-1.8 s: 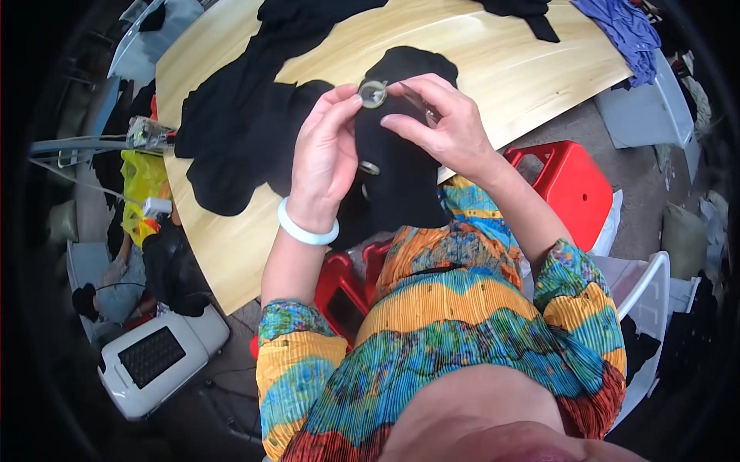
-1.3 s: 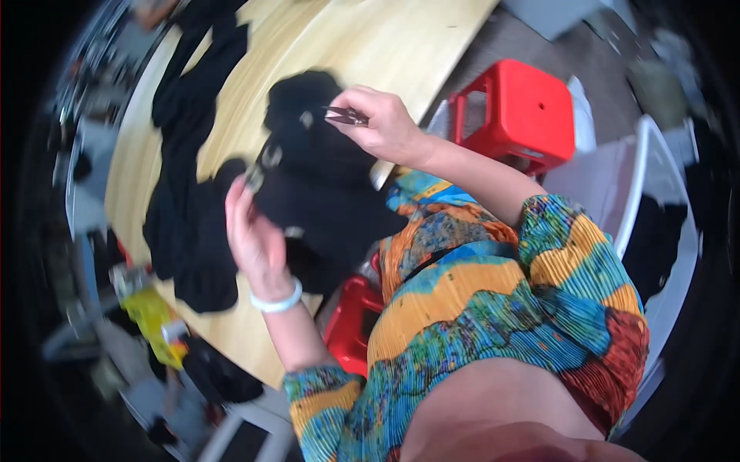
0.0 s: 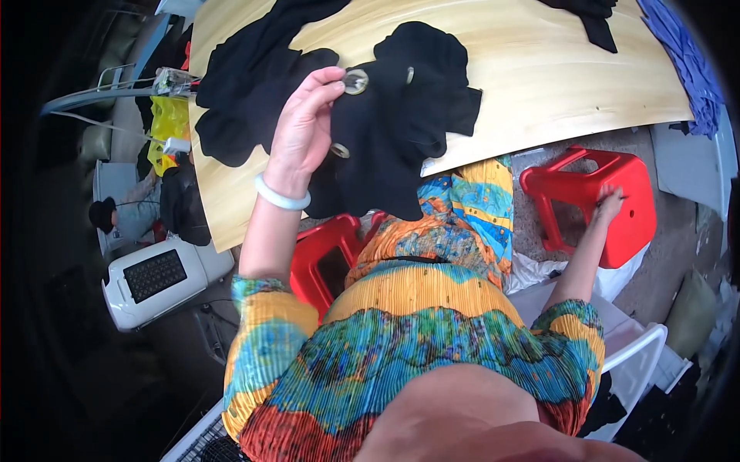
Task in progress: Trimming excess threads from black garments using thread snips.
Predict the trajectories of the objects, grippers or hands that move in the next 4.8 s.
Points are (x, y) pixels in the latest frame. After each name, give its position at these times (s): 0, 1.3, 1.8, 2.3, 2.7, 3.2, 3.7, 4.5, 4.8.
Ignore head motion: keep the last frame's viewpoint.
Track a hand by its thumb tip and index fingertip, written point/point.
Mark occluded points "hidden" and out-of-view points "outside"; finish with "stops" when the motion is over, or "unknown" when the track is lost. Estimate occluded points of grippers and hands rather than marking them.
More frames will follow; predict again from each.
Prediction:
metal thread snips: (613, 198) (374, 107) (371, 113) (360, 124) (358, 143) (355, 154) (355, 155) (366, 134) (398, 61)
black buttoned cardigan: (393, 121) (366, 149) (368, 158) (364, 154) (371, 149) (369, 150) (371, 149) (368, 151) (351, 154)
red plastic stool: (592, 206) (571, 208) stops
left hand: (338, 85)/(340, 72) (329, 130)/(343, 117) (344, 137)/(337, 123) (330, 128)/(329, 135) (331, 125)/(331, 131) (336, 135)/(336, 144) (343, 119)/(340, 125) (330, 172)/(331, 153) (311, 107)/(333, 98)
right hand: (619, 187)/(618, 184) (349, 123)/(354, 124) (348, 129)/(355, 127) (357, 136)/(375, 116) (358, 151)/(365, 144) (354, 162)/(367, 159) (359, 163)/(362, 158) (376, 137)/(339, 111) (382, 75)/(371, 58)

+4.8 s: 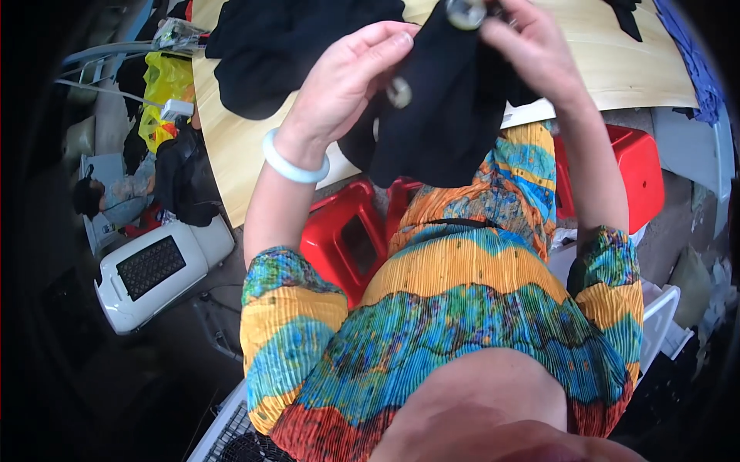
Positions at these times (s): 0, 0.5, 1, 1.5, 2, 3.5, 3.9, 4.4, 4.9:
metal thread snips: (499, 13) (488, 9) (504, 87) (505, 77) (526, 60) hidden (531, 79) (495, 86) (486, 86)
black buttoned cardigan: (439, 98) (463, 84) (463, 85) (475, 80) (469, 86) (474, 80) (477, 72) (476, 68) (475, 63)
left hand: (404, 38)/(422, 35) (417, 78)/(430, 60) (427, 63)/(430, 35) (436, 69)/(421, 27) (429, 64)/(435, 35) (435, 79)/(435, 72) (443, 73)/(446, 50) (437, 74)/(437, 49) (434, 74)/(435, 51)
right hand: (481, 22)/(467, 4) (474, 14)/(465, 2) (461, 84)/(476, 72) (475, 74)/(484, 72) (494, 46)/(496, 42) (638, 80)/(641, 79) (528, 100)/(529, 70) (487, 99)/(498, 75) (480, 96)/(489, 77)

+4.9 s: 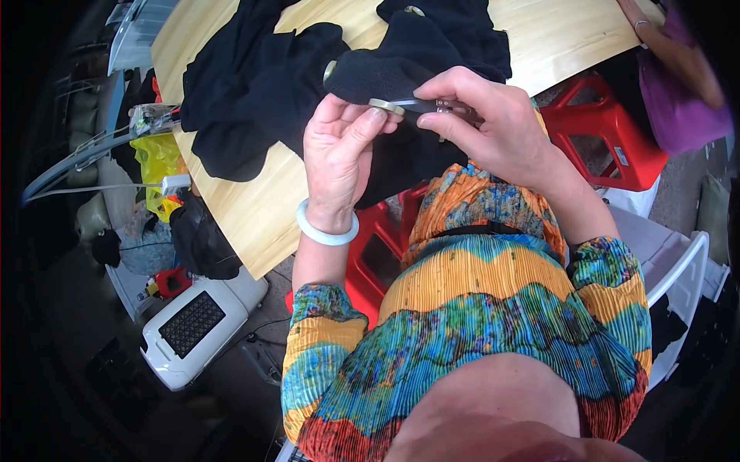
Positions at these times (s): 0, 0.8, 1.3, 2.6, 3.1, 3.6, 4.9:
metal thread snips: (432, 106) (455, 60) (466, 57) (429, 22) (424, 24) (419, 124) (433, 55)
black buttoned cardigan: (416, 83) (417, 114) (422, 116) (410, 109) (412, 106) (418, 91) (416, 111)
left hand: (378, 111)/(371, 85) (360, 114)/(354, 89) (362, 98)/(359, 84) (380, 123)/(360, 105) (368, 117)/(368, 115) (366, 109)/(366, 104) (376, 116)/(365, 84)
right hand: (430, 119)/(433, 96) (418, 66)/(421, 56) (427, 60)/(429, 50) (397, 33)/(398, 19) (399, 40)/(398, 27) (435, 137)/(421, 137) (410, 75)/(409, 48)

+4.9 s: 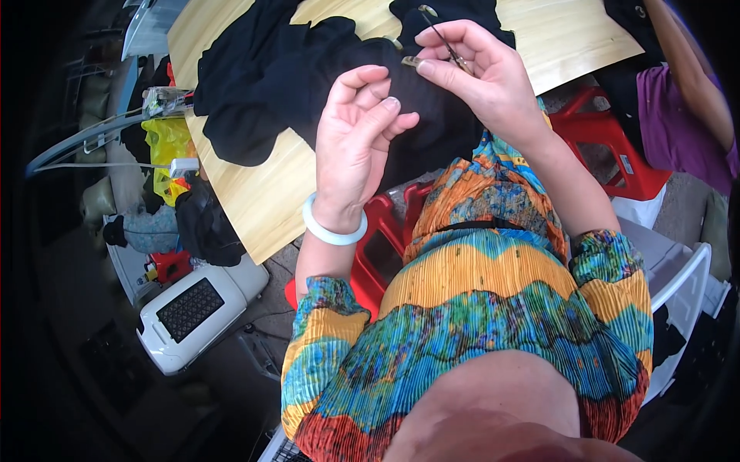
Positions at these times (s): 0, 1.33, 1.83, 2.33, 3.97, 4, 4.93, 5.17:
metal thread snips: (446, 46) outside hidden hidden hidden hidden outside outside
black buttoned cardigan: (428, 98) (364, 23) outside hidden hidden hidden hidden hidden
black buttoned cardigan: (245, 87) (245, 87) (245, 87) (255, 76) (315, 57) (321, 47) (381, 52) (394, 28)
right hand: (424, 64)/(424, 40) outside unknown

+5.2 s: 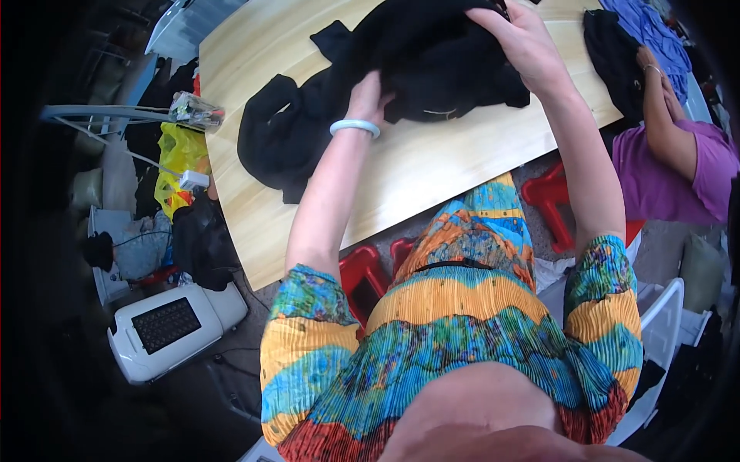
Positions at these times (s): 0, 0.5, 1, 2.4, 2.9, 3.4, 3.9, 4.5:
metal thread snips: (502, 8) (540, 17) hidden (435, 119) (425, 125) (424, 127) (418, 129) (408, 150)
black buttoned cardigan: (387, 69) (400, 78) (398, 124) (369, 132) (368, 132) (373, 134) stops
left hand: (382, 66)/(392, 71) (370, 81)/(368, 85) (336, 91)/(345, 79) (367, 136)/(374, 125) (375, 147)/(383, 135) (366, 134)/(374, 131) (369, 141)/(377, 137) (343, 143)/(364, 127)
right hand: (469, 11)/outside outside (490, 18)/(491, 6) (406, 125)/(400, 100) (404, 134)/(408, 131) (400, 142)/(404, 133) (401, 144)/(408, 147) (415, 165)/(415, 158)

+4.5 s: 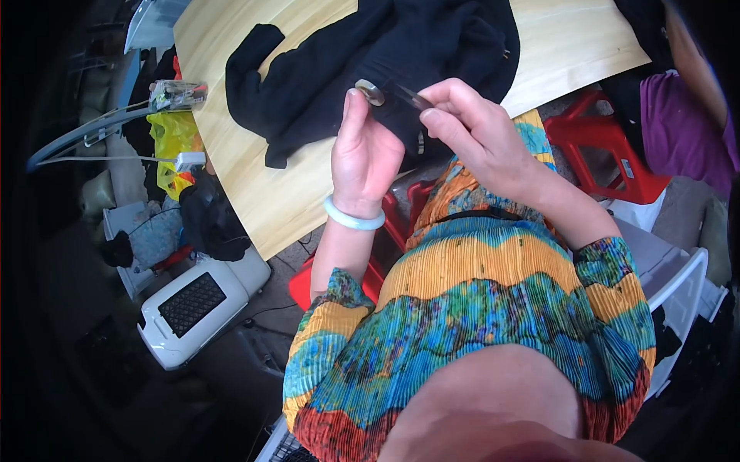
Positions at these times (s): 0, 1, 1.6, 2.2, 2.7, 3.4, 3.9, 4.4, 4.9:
metal thread snips: (417, 99) (408, 103) (402, 100) (397, 97) (399, 91) (467, 57) (466, 63) (440, 68) (425, 72)
left hand: (340, 97)/(362, 76) (352, 96)/(362, 90) (340, 98)/(359, 79) (341, 95)/(359, 84) (344, 95)/(366, 78) (333, 80)/(355, 62) (362, 97)/(361, 83) (359, 76)/(365, 67) (375, 89)/(370, 69)
right hand: (428, 117)/(427, 107) (411, 115)/(415, 110) (409, 114)/(415, 108) (404, 109)/(410, 104) (407, 99)/(410, 95) (428, 54)/(435, 48) (431, 60)/(438, 61) (416, 78)/(399, 48) (414, 81)/(378, 48)

